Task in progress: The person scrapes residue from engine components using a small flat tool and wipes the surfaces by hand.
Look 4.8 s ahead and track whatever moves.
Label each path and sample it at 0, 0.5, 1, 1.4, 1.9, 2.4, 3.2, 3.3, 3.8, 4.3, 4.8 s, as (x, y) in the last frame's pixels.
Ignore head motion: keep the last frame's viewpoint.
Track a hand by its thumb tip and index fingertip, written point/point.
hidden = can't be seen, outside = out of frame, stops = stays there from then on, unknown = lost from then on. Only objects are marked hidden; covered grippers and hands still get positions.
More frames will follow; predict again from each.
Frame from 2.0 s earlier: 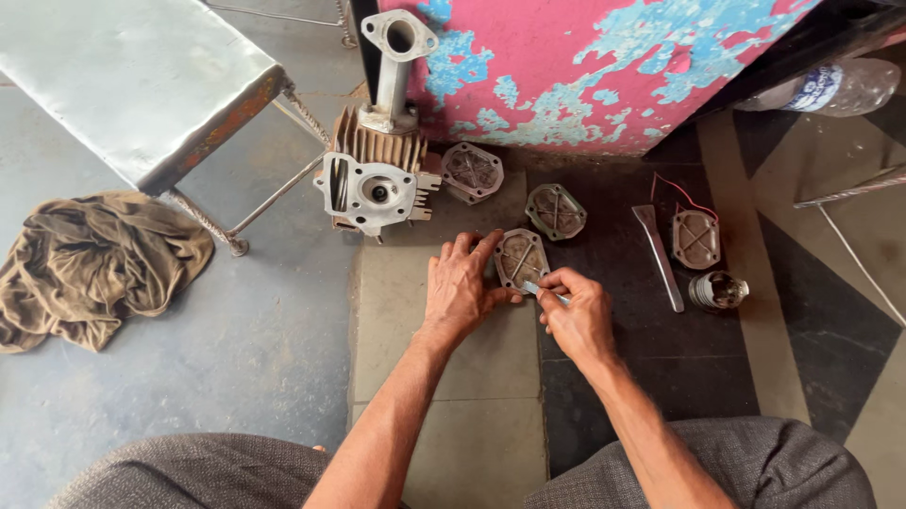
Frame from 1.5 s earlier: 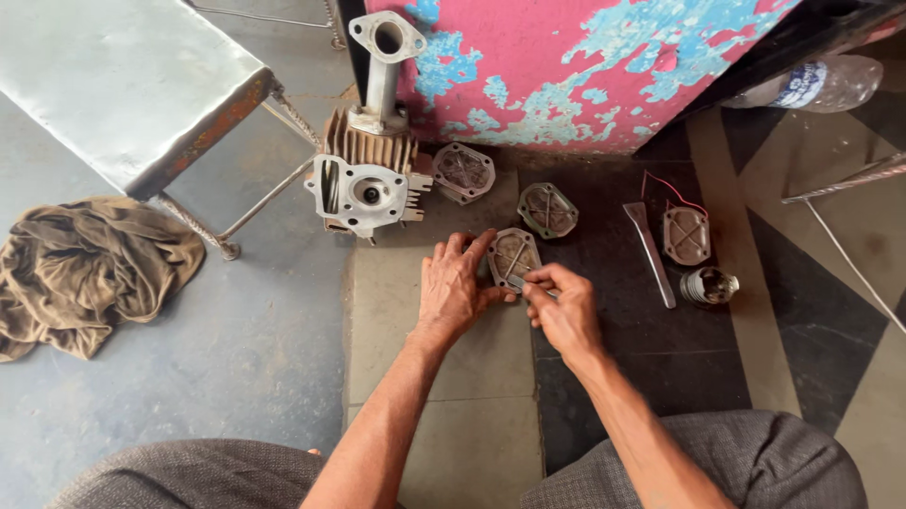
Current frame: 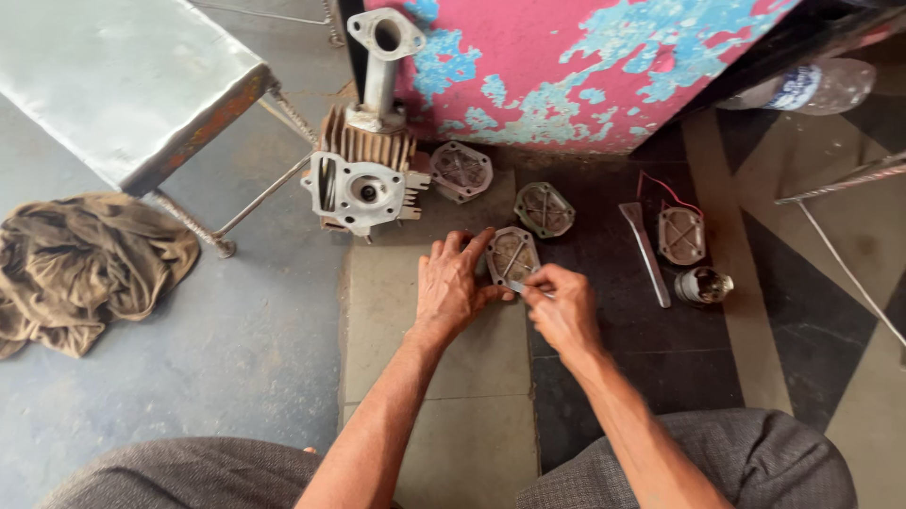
small flat scraper blade: (524, 288) (530, 271) (514, 267) (522, 265) (518, 260) (521, 275) (521, 265) (517, 268) (539, 244) (536, 238) (527, 252)
right hand: (525, 290)/(523, 289) (530, 273)/(527, 266) (517, 270)/(515, 268) (519, 265)/(519, 261) (515, 260)/(514, 257) (520, 272)/(519, 268) (519, 264)/(517, 259) (521, 271)/(520, 264) (544, 247)/(542, 239) (541, 240)/(539, 238) (536, 255)/(532, 251)

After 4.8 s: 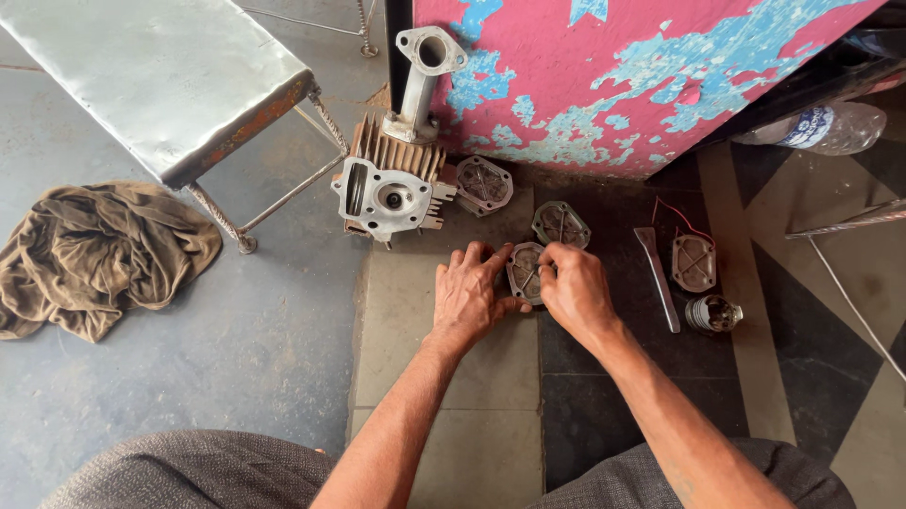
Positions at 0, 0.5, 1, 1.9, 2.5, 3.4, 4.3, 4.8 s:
small flat scraper blade: (539, 269) (561, 267) (551, 277) (560, 264) (550, 256) (542, 265) (534, 281) (539, 282)
right hand: (549, 273)/(545, 269) (559, 265)/(560, 262) (550, 276)/(548, 274) (560, 266)/(560, 264) (551, 253)/(550, 249) (539, 265)/(536, 263) (530, 282)/(527, 281) (539, 281)/(539, 278)

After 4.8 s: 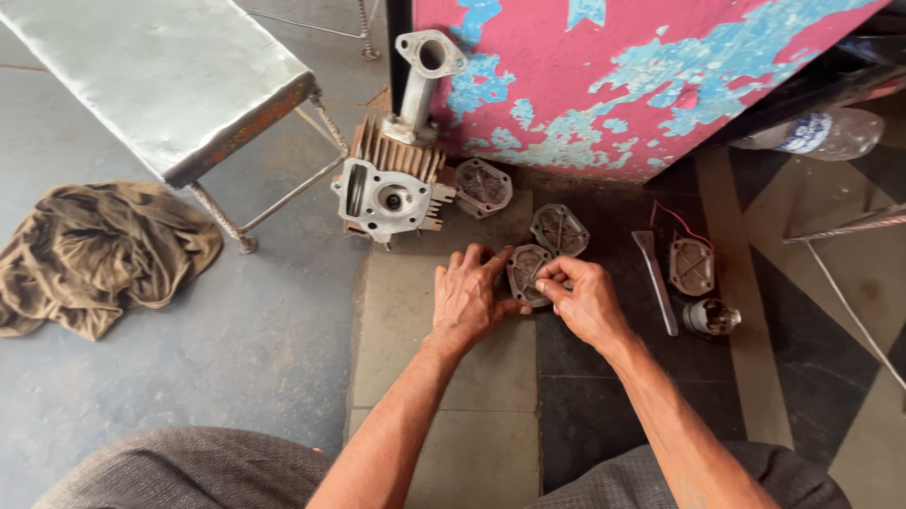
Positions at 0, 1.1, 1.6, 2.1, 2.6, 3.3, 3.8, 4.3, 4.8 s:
small flat scraper blade: (539, 284) (524, 295) hidden hidden hidden (521, 292) (522, 295) (521, 298) (557, 290)
right hand: (539, 284)/(539, 280) (528, 297)/(524, 284) (524, 285)/(520, 273) (520, 277)/(517, 266) (524, 277)/(521, 267) (526, 295)/(523, 284) (527, 300)/(523, 289) (525, 301)/(521, 287) (562, 298)/(560, 290)

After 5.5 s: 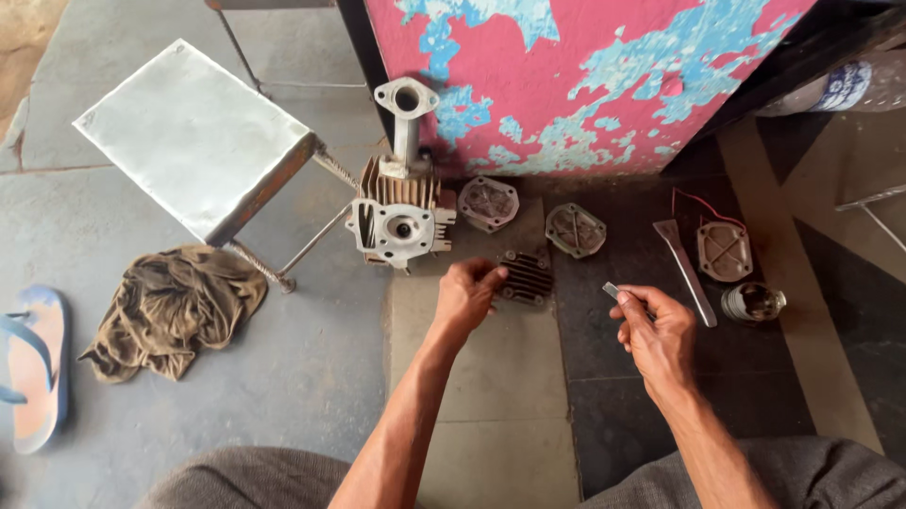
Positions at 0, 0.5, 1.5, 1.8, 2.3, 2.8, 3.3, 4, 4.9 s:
small flat scraper blade: (613, 291) (595, 288) (581, 286) (581, 288) (562, 299) (546, 280) (546, 284) (532, 250) (539, 267)
left hand: (501, 272)/(496, 274) (471, 321)/(478, 293) (510, 279)/(496, 249) (533, 312)/(513, 254) (526, 307)/(520, 245) (526, 306)/(518, 241) (526, 305)/(512, 244) stops
right hand: (620, 298)/(612, 293) (606, 300)/(596, 291) (593, 294)/(589, 291) (592, 298)/(587, 295) (573, 311)/(572, 302) (555, 292)/(553, 288) (552, 293)/(553, 290) (540, 251)/(538, 250) (545, 271)/(546, 268)

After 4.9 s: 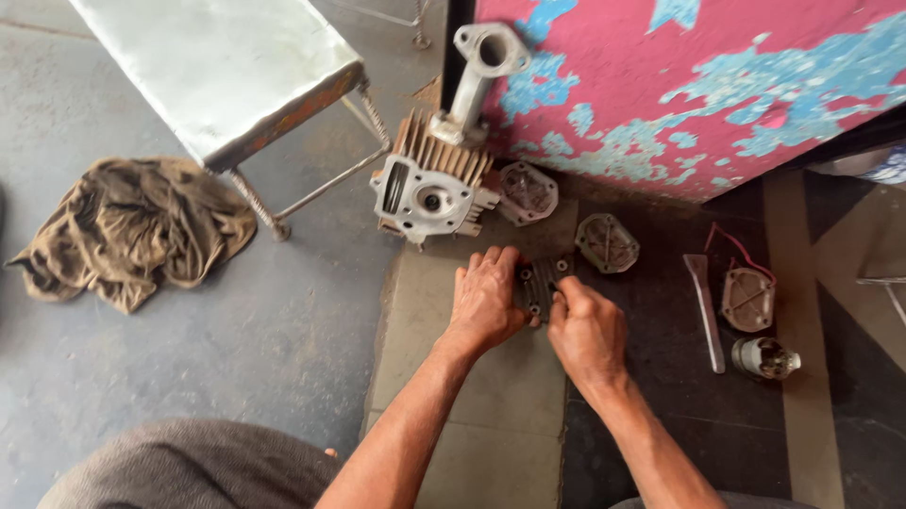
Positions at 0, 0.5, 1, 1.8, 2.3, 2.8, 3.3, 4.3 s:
small flat scraper blade: (553, 287) (549, 279) hidden hidden hidden (581, 306) (568, 317) (558, 303)
right hand: (560, 292)/(560, 289) (554, 288)/(561, 285) (555, 281)/(557, 279) (554, 282)/(558, 271) (556, 299)/(560, 291) (589, 315)/(585, 303) (576, 334)/(576, 328) (564, 318)/(568, 326)

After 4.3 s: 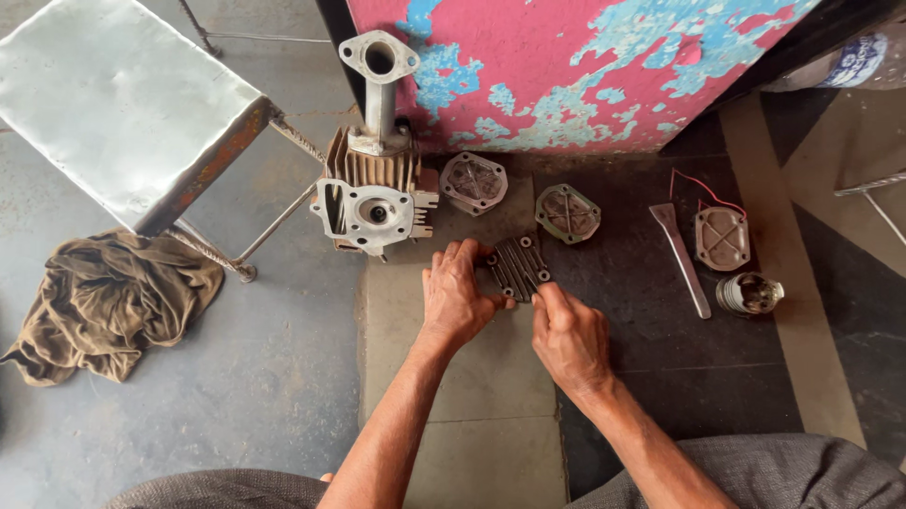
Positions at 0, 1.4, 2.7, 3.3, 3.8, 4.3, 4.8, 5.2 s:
small flat scraper blade: (531, 284) (526, 285) (518, 264) (520, 276) (527, 285) (531, 298) (524, 275) (512, 261)
right hand: (539, 298)/(544, 305) (535, 294)/(537, 299) (524, 281)/(530, 282) (523, 288)/(536, 288) (532, 299)/(541, 298) (537, 315)/(547, 320) (527, 293)/(536, 289) (513, 277)/(527, 280)

